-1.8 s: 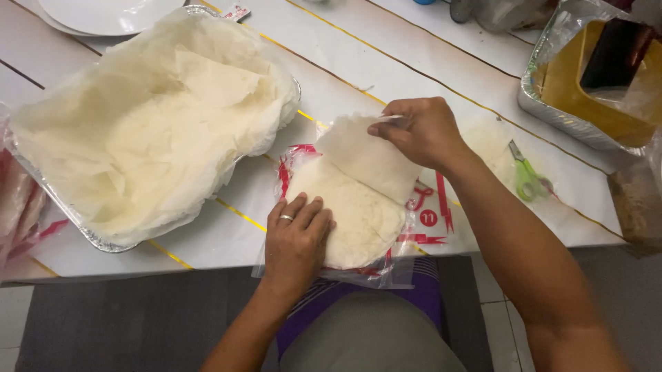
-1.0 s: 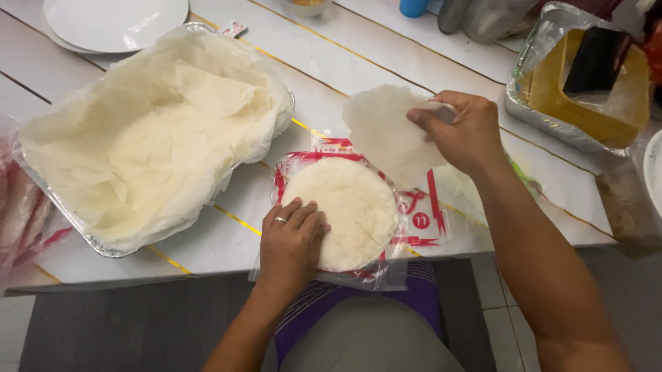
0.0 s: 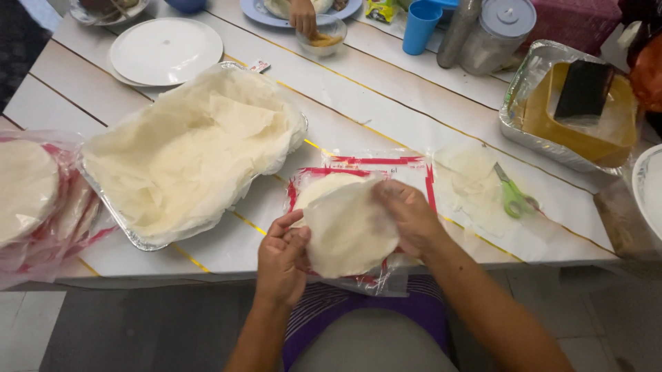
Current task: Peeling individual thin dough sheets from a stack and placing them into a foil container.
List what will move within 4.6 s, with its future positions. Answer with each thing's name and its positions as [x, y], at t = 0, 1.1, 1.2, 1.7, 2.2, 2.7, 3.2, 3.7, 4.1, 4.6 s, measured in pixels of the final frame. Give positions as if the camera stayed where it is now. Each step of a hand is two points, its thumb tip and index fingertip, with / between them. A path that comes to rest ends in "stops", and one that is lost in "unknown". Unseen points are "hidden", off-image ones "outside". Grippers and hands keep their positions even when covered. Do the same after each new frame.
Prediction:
left hand: [303, 232]/[298, 217] [321, 271]/[309, 251] [346, 257]/[338, 238] [385, 247]/[362, 212] [366, 238]/[365, 219] [368, 235]/[379, 226] [374, 225]/[379, 206] [343, 266]/[329, 257] [329, 263]/[320, 282] [332, 267]/[326, 284]
right hand: [377, 190]/[374, 194] [384, 232]/[388, 197] [388, 227]/[389, 202] [380, 234]/[380, 219] [373, 245]/[385, 222] [390, 230]/[409, 201] [384, 227]/[385, 226] [355, 260]/[358, 262] [341, 259]/[344, 258] [338, 263]/[341, 251]

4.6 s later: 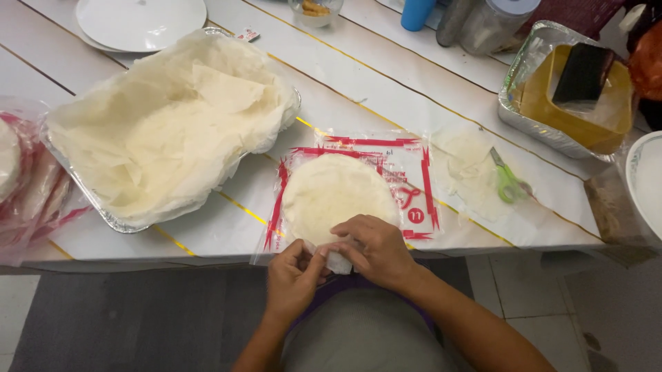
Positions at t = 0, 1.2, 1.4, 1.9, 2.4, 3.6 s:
left hand: [325, 249]/[319, 266] [330, 246]/[332, 256] [329, 244]/[326, 252] [328, 237]/[328, 246] [321, 239]/[318, 249] [315, 238]/[313, 247]
right hand: [332, 245]/[335, 233] [347, 227]/[346, 230] [344, 238]/[344, 237] [344, 242]/[344, 233] [361, 260]/[366, 246] [429, 271]/[428, 264]

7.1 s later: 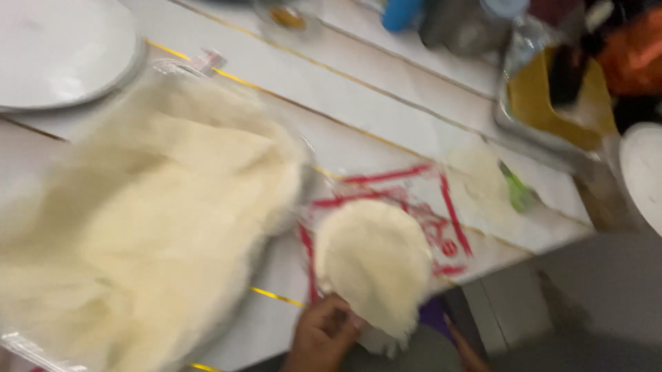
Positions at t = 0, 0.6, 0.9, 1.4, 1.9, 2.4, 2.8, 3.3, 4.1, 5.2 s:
thin round dough sheet: [374, 274] [375, 261] [374, 272] [381, 281] [376, 281] [393, 286] [404, 303] [399, 312] [402, 310] [393, 308]
left hand: [363, 318]/[355, 322] [334, 294]/[330, 301] [333, 301]/[327, 303] [342, 304]/[340, 315] [339, 307]/[336, 311] [375, 316]/[369, 316] [389, 333]/[385, 329] [380, 338]/[372, 338] [393, 334]/[387, 345] [371, 320]/[365, 331]

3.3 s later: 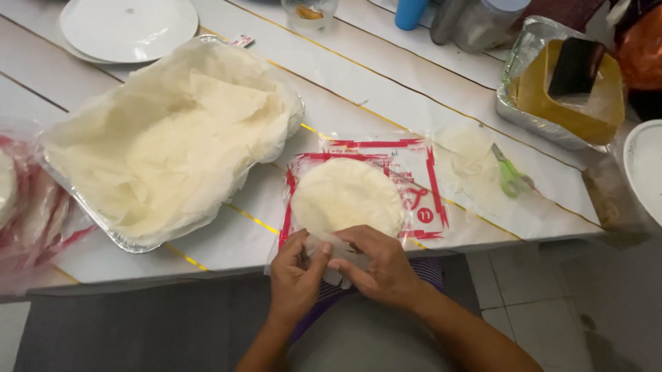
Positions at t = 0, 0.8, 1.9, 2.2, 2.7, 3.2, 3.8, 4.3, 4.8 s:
thin round dough sheet: [343, 222] [347, 221] [341, 220] [343, 220] [353, 211] [358, 210] [354, 209] [357, 209] [361, 212]
left hand: [325, 245]/[321, 247] [336, 242]/[330, 251] [321, 229]/[315, 239] [328, 236]/[300, 219] [336, 235]/[334, 235] [358, 245]/[355, 248] [379, 226]/[374, 231] [376, 221]/[371, 227] [376, 218]/[369, 215]
right hand: [331, 262]/[334, 237] [347, 234]/[348, 234] [338, 228]/[341, 223] [344, 240]/[346, 240] [395, 237]/[414, 212] [400, 238]/[413, 212] [388, 227]/[399, 206] [380, 222]/[383, 222] [381, 222]/[385, 232]

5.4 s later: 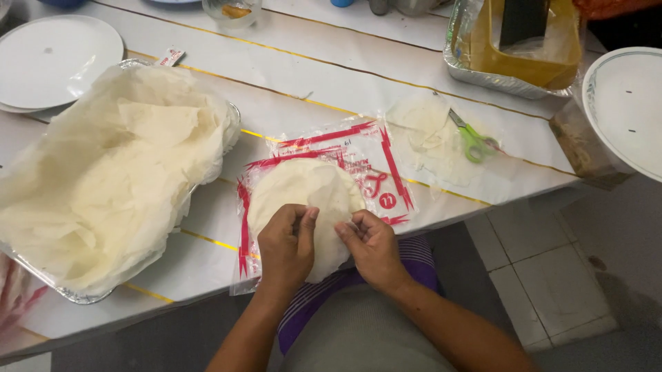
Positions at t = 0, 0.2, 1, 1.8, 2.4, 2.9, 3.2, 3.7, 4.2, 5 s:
thin round dough sheet: [319, 222] [319, 222] [319, 226] [321, 230] [320, 233] [319, 234] stops
left hand: [313, 207]/[313, 217] [317, 210]/[315, 219] [298, 206]/[300, 219] [314, 206]/[310, 218] [309, 206]/[307, 221] [317, 212]/[314, 227] [307, 210]/[308, 224] [301, 203]/[303, 219] [293, 203]/[290, 221] [315, 215]/[309, 221]
right hand: [341, 223]/[348, 233] [331, 222]/[340, 223] [332, 221]/[335, 227] [332, 216]/[336, 224] [334, 216]/[339, 227] [329, 209]/[331, 218] [332, 209]/[335, 222] [318, 226]/[323, 222] [321, 224]/[325, 226] [325, 216]/[327, 225]

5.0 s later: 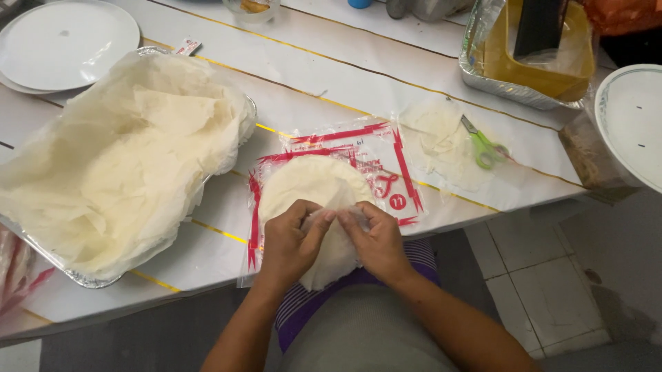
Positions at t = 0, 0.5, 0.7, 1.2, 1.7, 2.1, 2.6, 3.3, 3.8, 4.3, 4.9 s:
left hand: [330, 211]/[323, 216] [317, 207]/[316, 219] [314, 205]/[311, 218] [307, 201]/[306, 218] [309, 201]/[306, 216] [302, 200]/[300, 216] [308, 211]/[305, 222] [316, 204]/[309, 218] [304, 201]/[300, 218] [297, 200]/[294, 216] [322, 204]/[309, 208]
right hand: [339, 212]/[340, 222] [342, 209]/[343, 221] [343, 209]/[345, 223] [348, 212]/[348, 221] [330, 236]/[340, 223] [334, 235]/[341, 224] [336, 228]/[342, 215] [345, 210]/[345, 213] [352, 208]/[350, 213] [352, 209]/[352, 213] [334, 206]/[340, 213]

